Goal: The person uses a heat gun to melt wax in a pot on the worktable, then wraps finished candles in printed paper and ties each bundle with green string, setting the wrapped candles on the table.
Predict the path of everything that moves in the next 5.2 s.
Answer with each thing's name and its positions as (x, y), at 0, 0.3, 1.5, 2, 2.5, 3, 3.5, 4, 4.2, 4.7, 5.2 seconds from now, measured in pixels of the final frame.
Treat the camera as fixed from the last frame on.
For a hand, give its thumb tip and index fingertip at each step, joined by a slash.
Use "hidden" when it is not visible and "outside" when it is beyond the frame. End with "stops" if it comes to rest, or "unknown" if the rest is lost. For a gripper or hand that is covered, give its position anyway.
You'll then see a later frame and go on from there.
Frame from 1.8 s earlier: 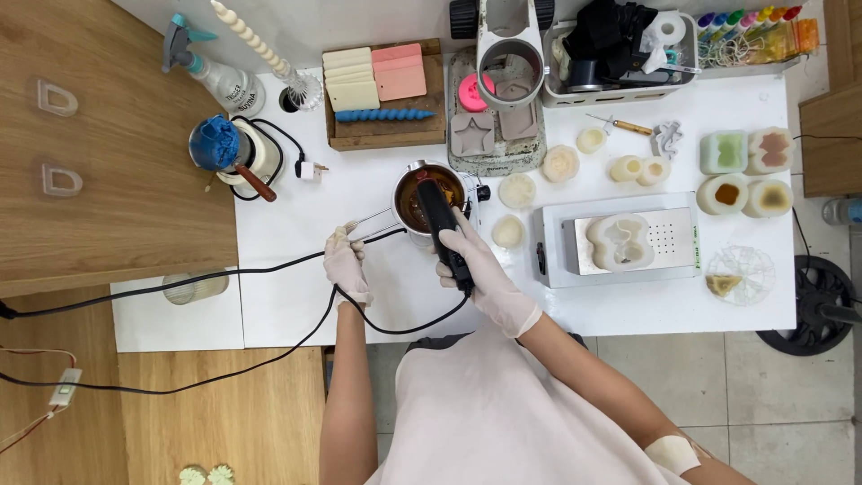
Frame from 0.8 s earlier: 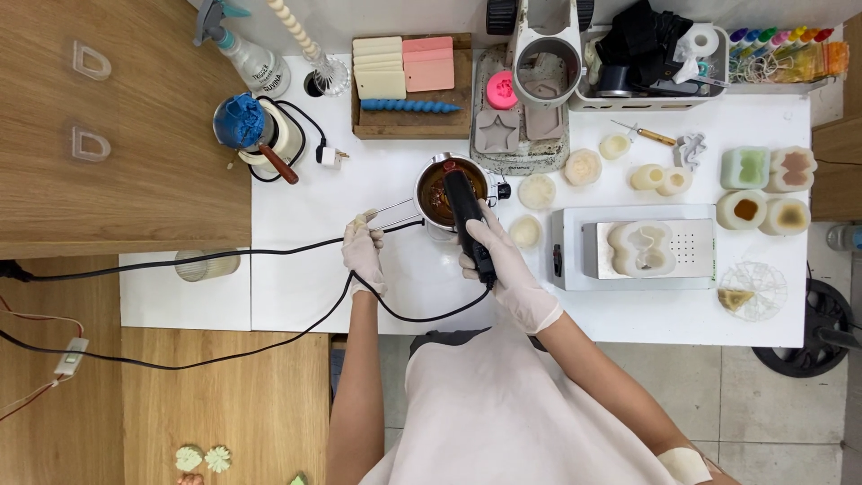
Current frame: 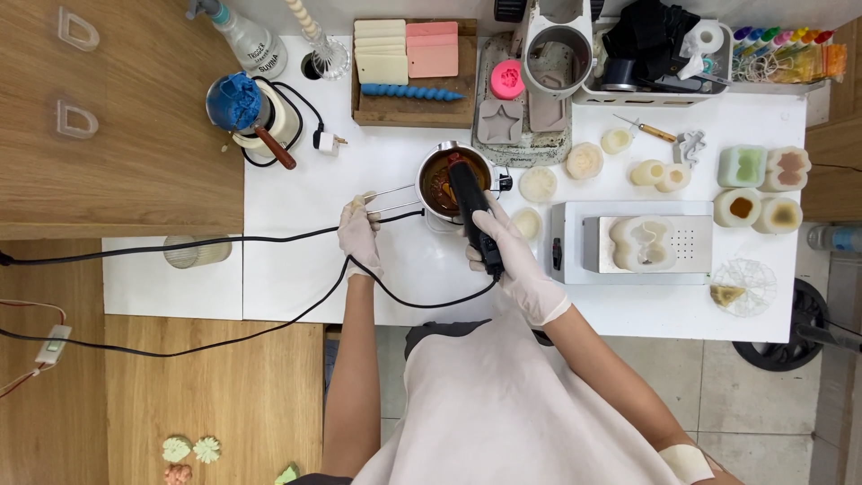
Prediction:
black heat gun with red nozzle: (475, 216) (467, 221) (469, 220) (465, 218) (471, 216) (470, 229) (479, 231) (478, 234) (484, 229) (475, 239) (501, 257)
steel wax melting pot with wire handle: (454, 183) (452, 179) (455, 183) (458, 177) (455, 183) (462, 193) (473, 200) (482, 198) (483, 197) (469, 206) (467, 196)
left hand: (357, 197)/(372, 195) (350, 170)/(366, 165) (354, 162)/(371, 158) (355, 161)/(372, 157) (352, 181)/(370, 175) (407, 265)/(415, 263) (480, 287)/(483, 286) (488, 258)/(511, 253) (530, 271)/(545, 262) (534, 248)/(546, 245) (527, 230)/(559, 216)
right hand: (476, 218)/(477, 189) (474, 218)/(465, 191) (478, 212)/(467, 189) (475, 209)/(464, 186) (474, 210)/(476, 186) (473, 234)/(482, 203) (480, 236)/(494, 211) (477, 241)/(494, 213) (484, 237)/(500, 211) (477, 245)/(492, 217) (506, 253)/(516, 228)

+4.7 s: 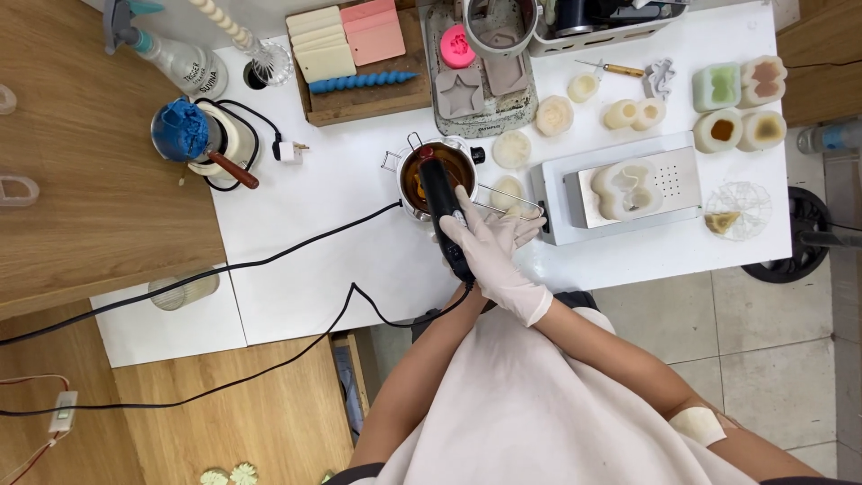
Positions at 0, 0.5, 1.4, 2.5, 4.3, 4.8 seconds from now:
black heat gun with red nozzle: (446, 216) (476, 232) (477, 238) (501, 202) (300, 182) (285, 97)
steel wax melting pot with wire handle: (438, 179) (433, 170) (424, 178) (430, 150) (414, 135) hidden
left hand: (510, 214)/(523, 208) (500, 198)/(532, 176) (403, 263)/(396, 230) (393, 226)/(396, 192) unknown
right hand: (448, 221)/(461, 189) (475, 229)/(486, 199) (489, 223)/(460, 231) (501, 247)/(471, 194) (324, 261)/(312, 223) (258, 476)/outside

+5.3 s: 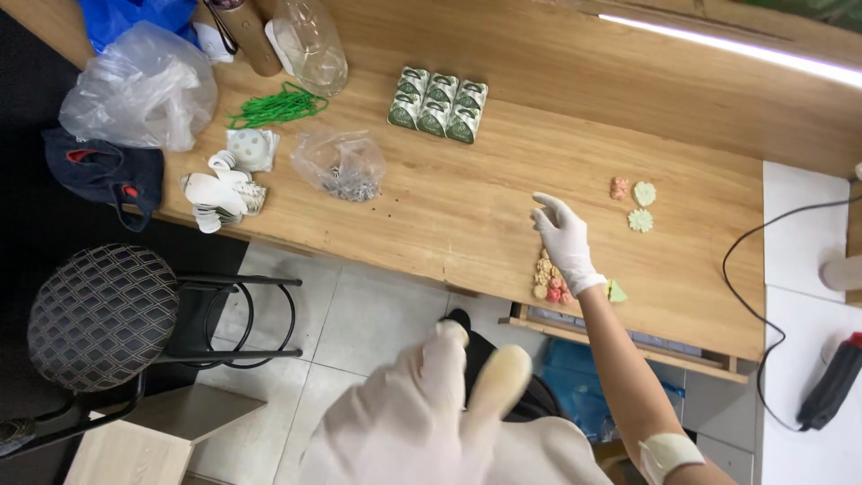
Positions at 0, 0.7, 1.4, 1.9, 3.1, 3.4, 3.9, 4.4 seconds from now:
green leaf-print folding paper box: (463, 125) (421, 110) (414, 194) (421, 190) (424, 177) (425, 182) (423, 194) (430, 195)
right hand: (536, 212)/(537, 196) (431, 119)/(436, 113) (420, 215)/(425, 210) (409, 215)/(419, 197) (427, 199)/(431, 196) (428, 199)/(431, 201) (427, 209)/(436, 202) (471, 223)/(465, 208)

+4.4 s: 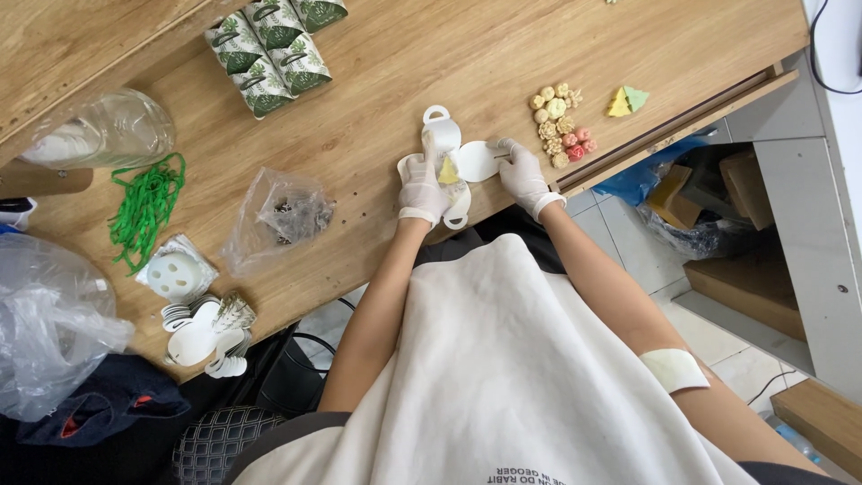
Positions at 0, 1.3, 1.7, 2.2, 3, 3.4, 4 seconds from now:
green leaf-print folding paper box: (448, 166) (515, 150) stops
yellow triangular candle: (448, 170) (464, 162) (485, 172) (480, 185) (457, 166) (463, 169) (482, 193)
small clear pouch with printed paper: (446, 162) (491, 154) (533, 164) (543, 173) (534, 164) (537, 171) (555, 181)
left hand: (461, 186)/(425, 129) (517, 182)/(479, 118) (542, 177)/(528, 134) (532, 186)/(527, 162) (513, 169)/(506, 147) (507, 154)/(507, 145) (536, 164)/(539, 160)
right hand: (505, 163)/(491, 146) (535, 158)/(524, 125) (557, 176)/(547, 155) (560, 185)/(551, 157) (576, 176)/(577, 174) (582, 185)/(560, 164) (535, 220)/(549, 163)

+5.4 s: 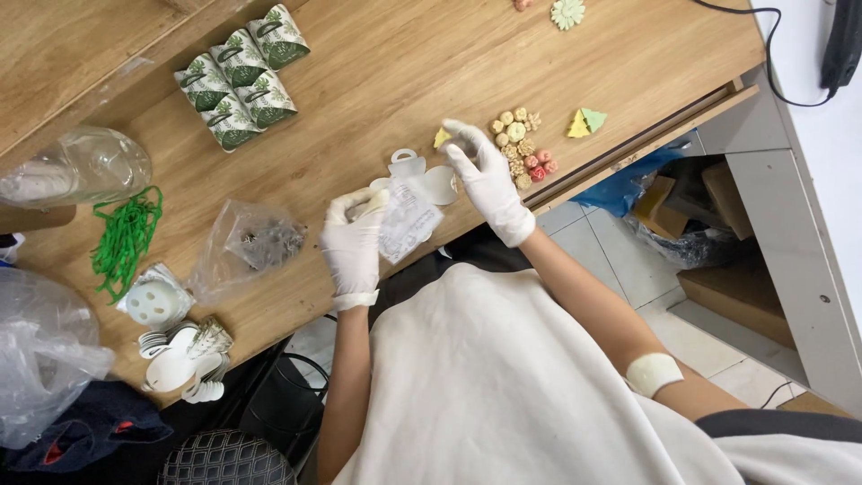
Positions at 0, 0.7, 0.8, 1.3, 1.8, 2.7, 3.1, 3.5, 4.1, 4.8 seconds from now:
yellow triangular candle: (443, 137) (456, 164) stops
small clear pouch with printed paper: (403, 222) (445, 197) (438, 199) (296, 260) (241, 297) (74, 194) (138, 193) (117, 216) (126, 229) outside
round pale disc with holes: (152, 300) (152, 300) (152, 300) (152, 300) (152, 300) (129, 219) (69, 205) (30, 218) (61, 220) outside
left hand: (384, 198)/(371, 193) (409, 164)/(418, 173) (401, 166)/(407, 173) (285, 262)/(294, 254) (237, 279)/(243, 273) (157, 227)/(118, 206) (96, 216)/(83, 198) (46, 218)/(53, 212) (101, 228)/(83, 215) (201, 345)/(196, 310)
right hand: (444, 158)/(447, 127) (469, 148)/(464, 158) (468, 144)/(462, 156) (352, 227)/(351, 227) (296, 281)/(289, 267) (114, 192)/(114, 186) (166, 195)/(169, 191) (145, 211)/(150, 213) (145, 215)/(146, 209) (166, 213)/(192, 162)

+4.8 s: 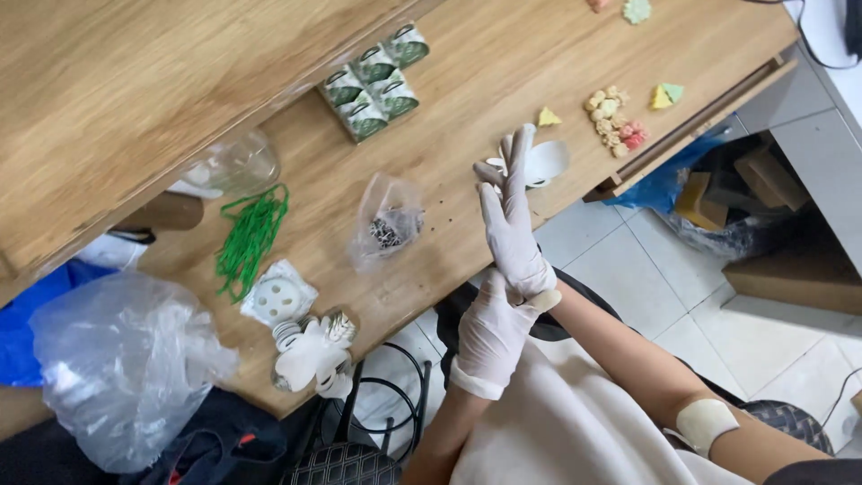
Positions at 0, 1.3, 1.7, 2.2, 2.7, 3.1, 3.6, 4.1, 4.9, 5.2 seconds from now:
small transparent plastic piece: hidden hidden hidden hidden outside outside outside outside (687, 223) (643, 231)
left hand: (557, 304)/(518, 280) outside outside outside outside outside outside outside (665, 326)/(656, 325) (456, 265)/(430, 265)
right hand: (485, 190)/(526, 132) outside outside outside outside outside outside outside (705, 216)/(686, 216) (661, 224)/(640, 226)

